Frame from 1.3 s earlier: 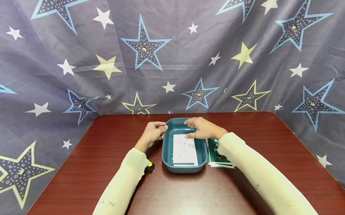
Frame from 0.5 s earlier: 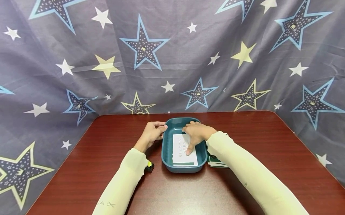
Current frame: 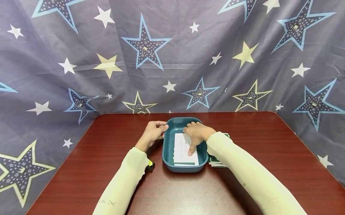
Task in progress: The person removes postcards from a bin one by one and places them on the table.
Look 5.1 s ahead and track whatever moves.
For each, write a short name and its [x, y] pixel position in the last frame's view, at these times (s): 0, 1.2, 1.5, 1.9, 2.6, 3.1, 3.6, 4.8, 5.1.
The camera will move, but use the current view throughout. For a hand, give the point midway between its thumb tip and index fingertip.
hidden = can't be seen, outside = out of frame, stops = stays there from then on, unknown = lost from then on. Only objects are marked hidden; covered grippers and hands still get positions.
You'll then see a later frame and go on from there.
white postcard with gray lettering: [185, 148] [186, 133] [190, 126] [204, 120] [219, 129] [223, 141] [220, 145] [221, 149] [221, 149]
right hand: [181, 143] [185, 120] [191, 114] [203, 107] [213, 118] [212, 131] [211, 136] [190, 121] [181, 127]

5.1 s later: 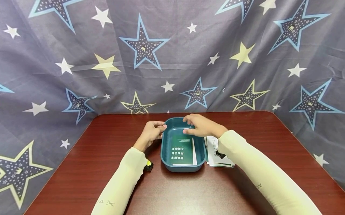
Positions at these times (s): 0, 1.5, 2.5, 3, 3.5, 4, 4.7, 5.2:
green postcard with white lettering: [182, 149] [183, 148] [179, 142] [190, 128] [210, 126] [221, 140] [221, 150] [221, 151]
right hand: [179, 127] [177, 142] [177, 126] [187, 112] [207, 112] [212, 128] [209, 138] [196, 125]

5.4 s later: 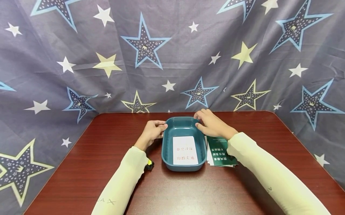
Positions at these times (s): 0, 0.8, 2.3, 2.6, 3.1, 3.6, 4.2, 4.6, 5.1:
white postcard with gold lettering: [185, 150] [185, 150] [185, 148] [185, 145] [184, 140] [185, 133] [206, 124] [219, 130] [223, 140]
right hand: [191, 122] [179, 142] [179, 143] [179, 142] [177, 130] [183, 119] [202, 111] [213, 118] [215, 129]

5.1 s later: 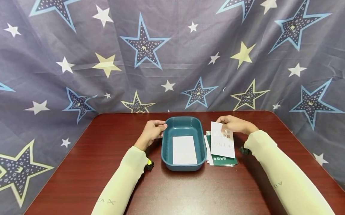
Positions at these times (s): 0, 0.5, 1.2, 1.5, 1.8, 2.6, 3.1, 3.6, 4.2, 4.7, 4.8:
white postcard with gold lettering: [222, 140] [221, 147] stops
plain white postcard: [184, 150] [184, 150] [184, 150] [184, 150] [184, 150] [185, 150] [184, 149] [183, 145] [185, 134] [197, 126] [200, 126]
right hand: [214, 128] [212, 136] [203, 124] [191, 122] [182, 130] [180, 147] [179, 142] [179, 131] [184, 121] [197, 113] [200, 113]

